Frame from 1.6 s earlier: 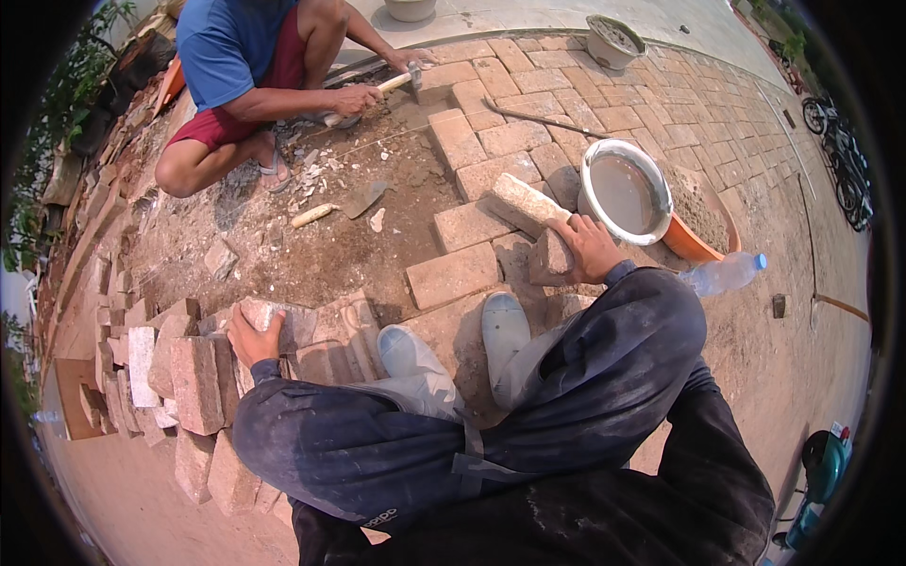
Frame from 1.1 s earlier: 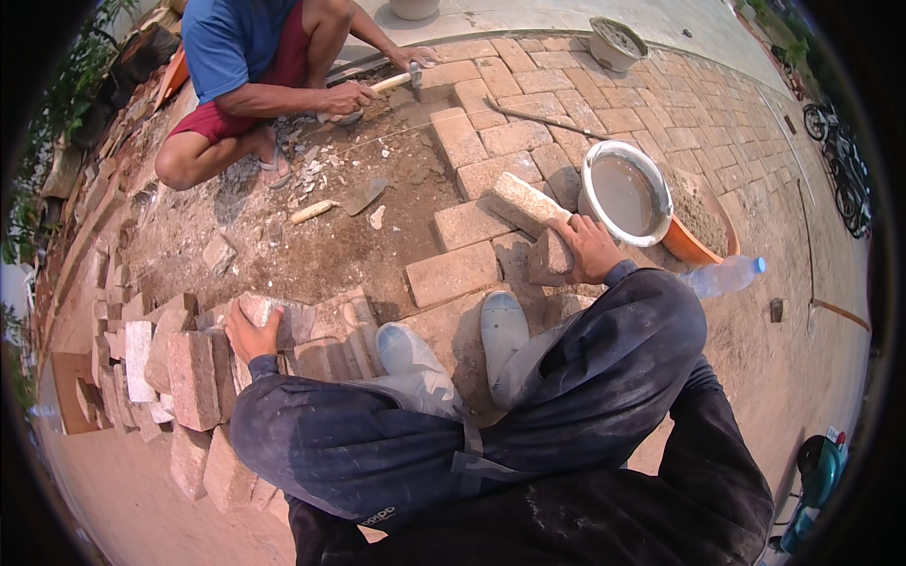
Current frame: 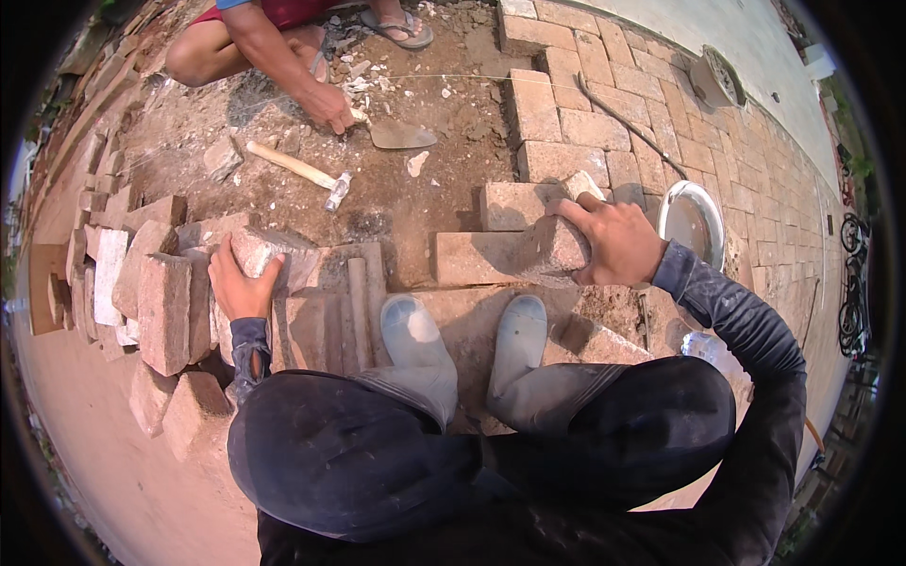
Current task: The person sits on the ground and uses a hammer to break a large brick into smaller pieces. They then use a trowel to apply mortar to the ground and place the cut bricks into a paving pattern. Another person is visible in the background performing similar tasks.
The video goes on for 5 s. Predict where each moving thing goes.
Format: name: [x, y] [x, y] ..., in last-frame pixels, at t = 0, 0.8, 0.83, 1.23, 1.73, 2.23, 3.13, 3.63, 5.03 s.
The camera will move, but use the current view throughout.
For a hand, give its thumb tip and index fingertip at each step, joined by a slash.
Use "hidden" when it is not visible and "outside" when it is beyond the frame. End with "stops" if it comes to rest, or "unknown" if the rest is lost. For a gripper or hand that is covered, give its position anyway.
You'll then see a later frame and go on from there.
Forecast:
reddish paving brick with angled end: [552, 248] [437, 160] [437, 160] [438, 155] [455, 148] stops
pink paving brick with whitish patches: [273, 258] [283, 233] [287, 227] [384, 176] [396, 176] [386, 186] [379, 177] stops
left hand: [276, 257]/[228, 233] [270, 261]/[244, 205] [274, 256]/[250, 197] [363, 206]/[365, 145] [382, 196]/[378, 139] [381, 172]/[368, 134] [333, 270]/[311, 255] [325, 271]/[310, 270] [325, 271]/[318, 268]
right hand: [581, 277]/[557, 209] [449, 173]/[424, 117] [449, 173]/[424, 117] [450, 174]/[438, 110] [473, 183]/[467, 123] [604, 323]/[623, 291] [599, 322]/[606, 325] [601, 320]/[607, 318] [602, 323]/[609, 315]

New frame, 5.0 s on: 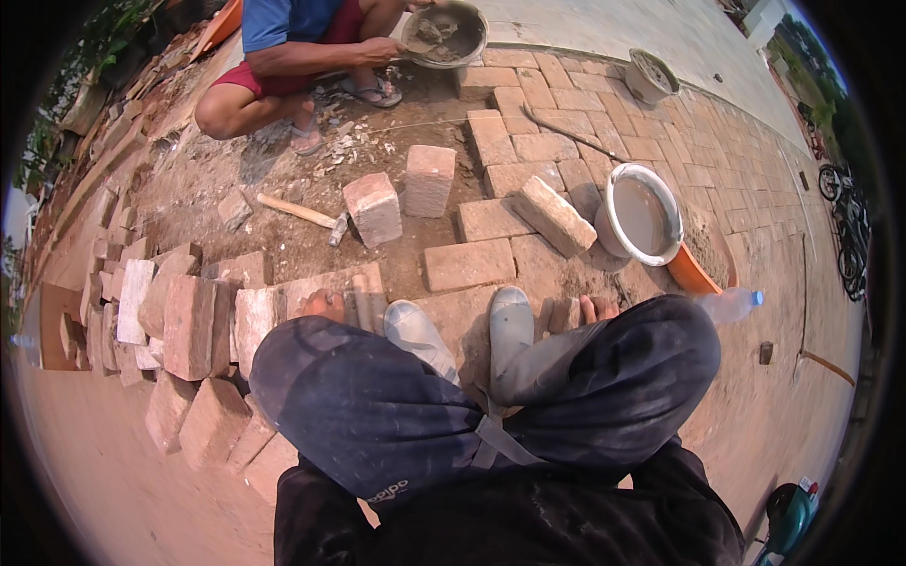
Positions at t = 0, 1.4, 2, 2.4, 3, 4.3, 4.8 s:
plain brown paving brick: [319, 300] [319, 300] [319, 300] [319, 300] [308, 327] [305, 340] [301, 352]
left hand: [335, 295]/[328, 294] [334, 294]/[326, 297] [332, 292]/[318, 285] [339, 357]/[309, 350] [356, 367]/[307, 361] [484, 459]/[466, 484] [494, 437]/[482, 464]
right hand: [585, 305]/[591, 299] [585, 300]/[590, 301] [586, 301]/[591, 301] [597, 245]/[602, 242] [451, 241]/[442, 226] [348, 345]/[309, 353] [348, 342]/[306, 350]

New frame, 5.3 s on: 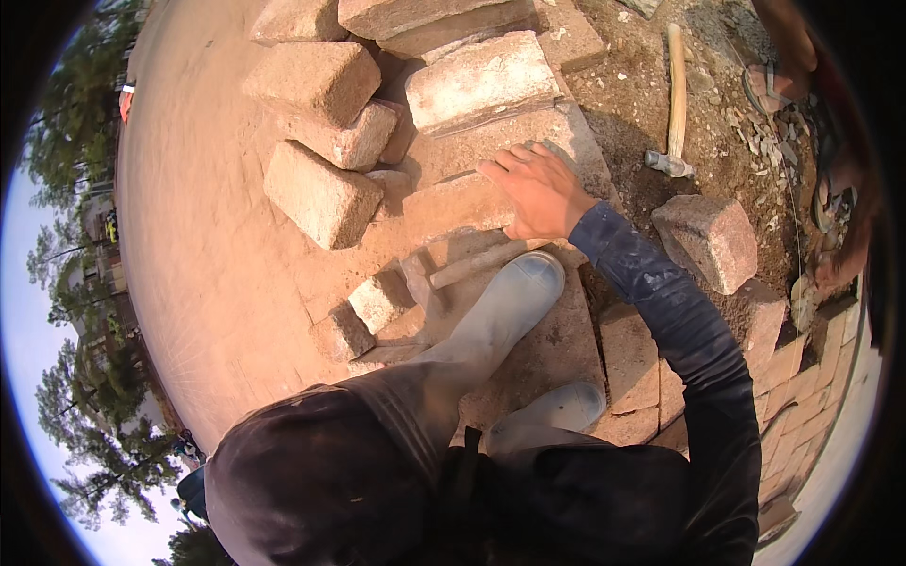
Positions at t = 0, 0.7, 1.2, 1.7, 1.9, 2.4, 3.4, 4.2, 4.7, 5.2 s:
plain brown paving brick: [453, 207] [457, 215] [487, 254] [504, 251] [501, 252] [487, 241] [478, 240] [457, 226] [446, 206] [460, 234]
left hand: [454, 389]/[423, 381] [404, 372]/[374, 362] [430, 267]/[398, 235] [441, 281]/[459, 202] [441, 282]/[445, 209] [442, 218]/[489, 136] [441, 176]/[444, 142] [441, 166]/[426, 116] [450, 203]/[427, 146] [458, 261]/[492, 209]
right hand: [513, 225]/[488, 167] [512, 225]/[491, 167] [571, 310]/[577, 279] [615, 393]/[627, 386] [620, 403]/[632, 396] [608, 392]/[620, 385] [556, 488]/[557, 491] [563, 490]/[568, 493] [577, 509]/[586, 518] [590, 509]/[594, 517]

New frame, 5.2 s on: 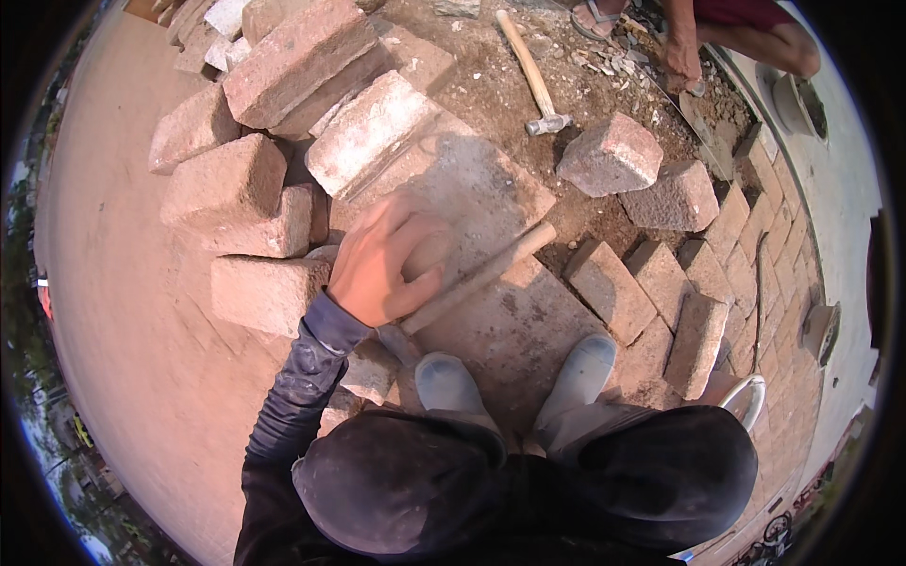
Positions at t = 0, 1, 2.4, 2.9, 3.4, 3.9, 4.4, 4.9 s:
plain brown paving brick: [422, 248] [430, 232] [629, 304] stops
brick crusted with white mortar: [371, 134] [371, 134] [366, 134] [374, 127] [363, 129] [409, 191] [440, 208] [435, 199]
steel trowel with wooden handle: hidden [666, 347] [667, 331] [657, 320] [649, 327] [640, 314] [605, 292] [553, 151]
left hand: [428, 278]/[438, 217] [406, 258]/[376, 179] [419, 123]/[387, 104] [385, 128]/[339, 110] [419, 107]/[375, 78] [459, 193]/[427, 136] [442, 256]/[414, 180] [437, 253]/[404, 188]
right hand: [661, 440]/[669, 445] [642, 390]/[640, 401] [646, 365]/[651, 376] [640, 363]/[646, 376] [637, 365]/[643, 377] [632, 360]/[639, 369] [607, 365]/[613, 349] [552, 273]/[565, 220]

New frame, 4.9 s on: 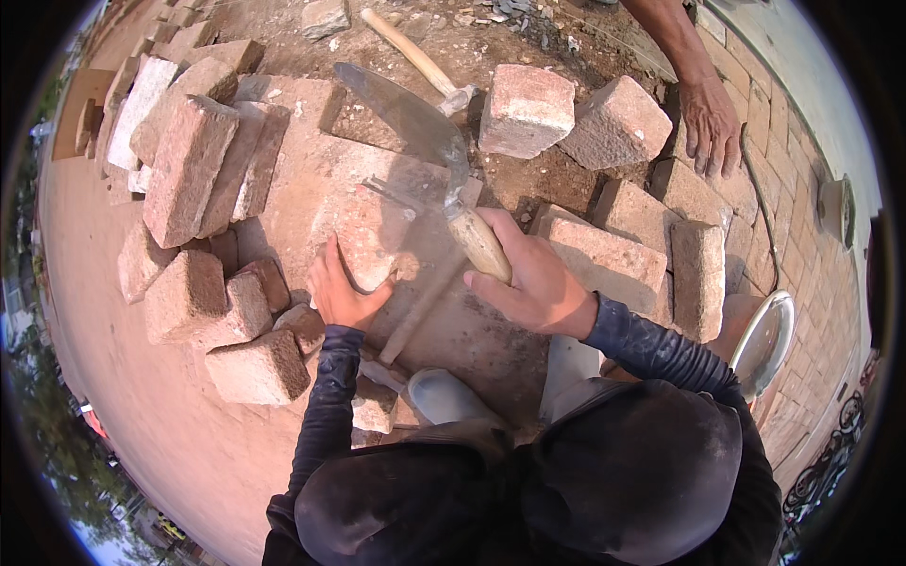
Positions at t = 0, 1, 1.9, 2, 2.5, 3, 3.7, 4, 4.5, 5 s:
steel trowel with wooden handle: [432, 149] [399, 188] [402, 141] [412, 187] [398, 165] [409, 149] [414, 150] [411, 138] [427, 196] [460, 194]
right hand: [475, 280]/[477, 214] [452, 253]/[460, 226] [451, 250]/[463, 224] [458, 261]/[469, 239] [452, 256]/[459, 232] [454, 254]/[464, 235] [455, 259]/[463, 240] [453, 253]/[462, 231] [471, 277]/[480, 259] [494, 291]/[500, 282]

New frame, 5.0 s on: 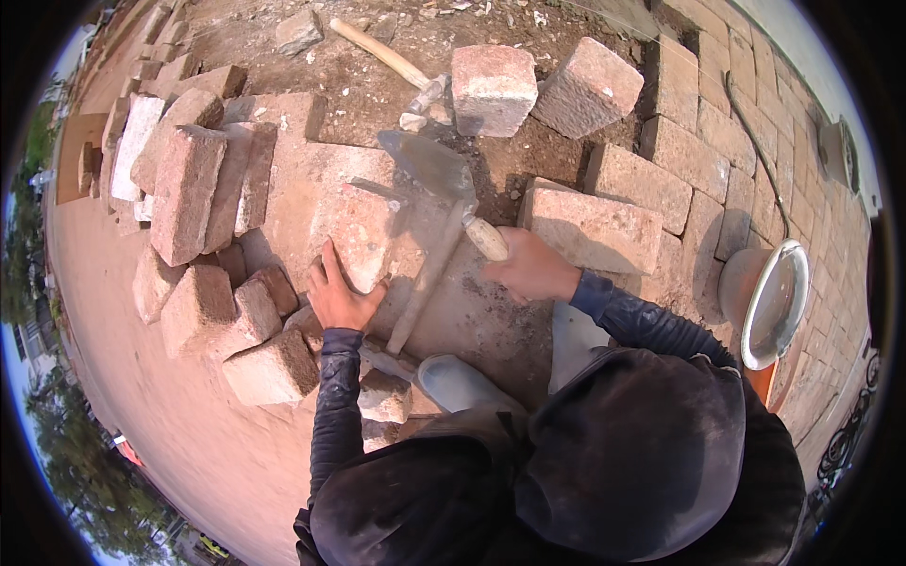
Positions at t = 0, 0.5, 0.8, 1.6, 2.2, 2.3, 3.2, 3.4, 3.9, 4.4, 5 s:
brick crusted with white mortar: [360, 232] [351, 254] [344, 290] [340, 250] [333, 253] [332, 257] [332, 248] [330, 254] [329, 254] [331, 255] [333, 275]
steel trowel with wooden handle: [442, 180] [443, 175] [406, 208] [375, 129] [379, 219] [373, 219] [390, 172] [391, 197] [370, 161] [385, 205] [357, 198]
left hand: [382, 284]/[327, 241] [340, 259]/[338, 255] [316, 260]/[327, 277] [354, 276]/[288, 243] [338, 272]/[274, 242] [334, 280]/[272, 252] [342, 263]/[275, 234] [343, 267]/[274, 239] [345, 265]/[277, 239] [343, 270]/[279, 239] [347, 312]/[280, 287]
right hand: [487, 270]/[494, 260] [504, 278]/[510, 257] [483, 299]/[486, 277] [448, 271]/[455, 235] [445, 281]/[448, 256] [441, 286]/[446, 264] [444, 271]/[456, 254] [447, 278]/[458, 257] [434, 273]/[441, 252] [439, 284]/[444, 265] [436, 293]/[439, 271]

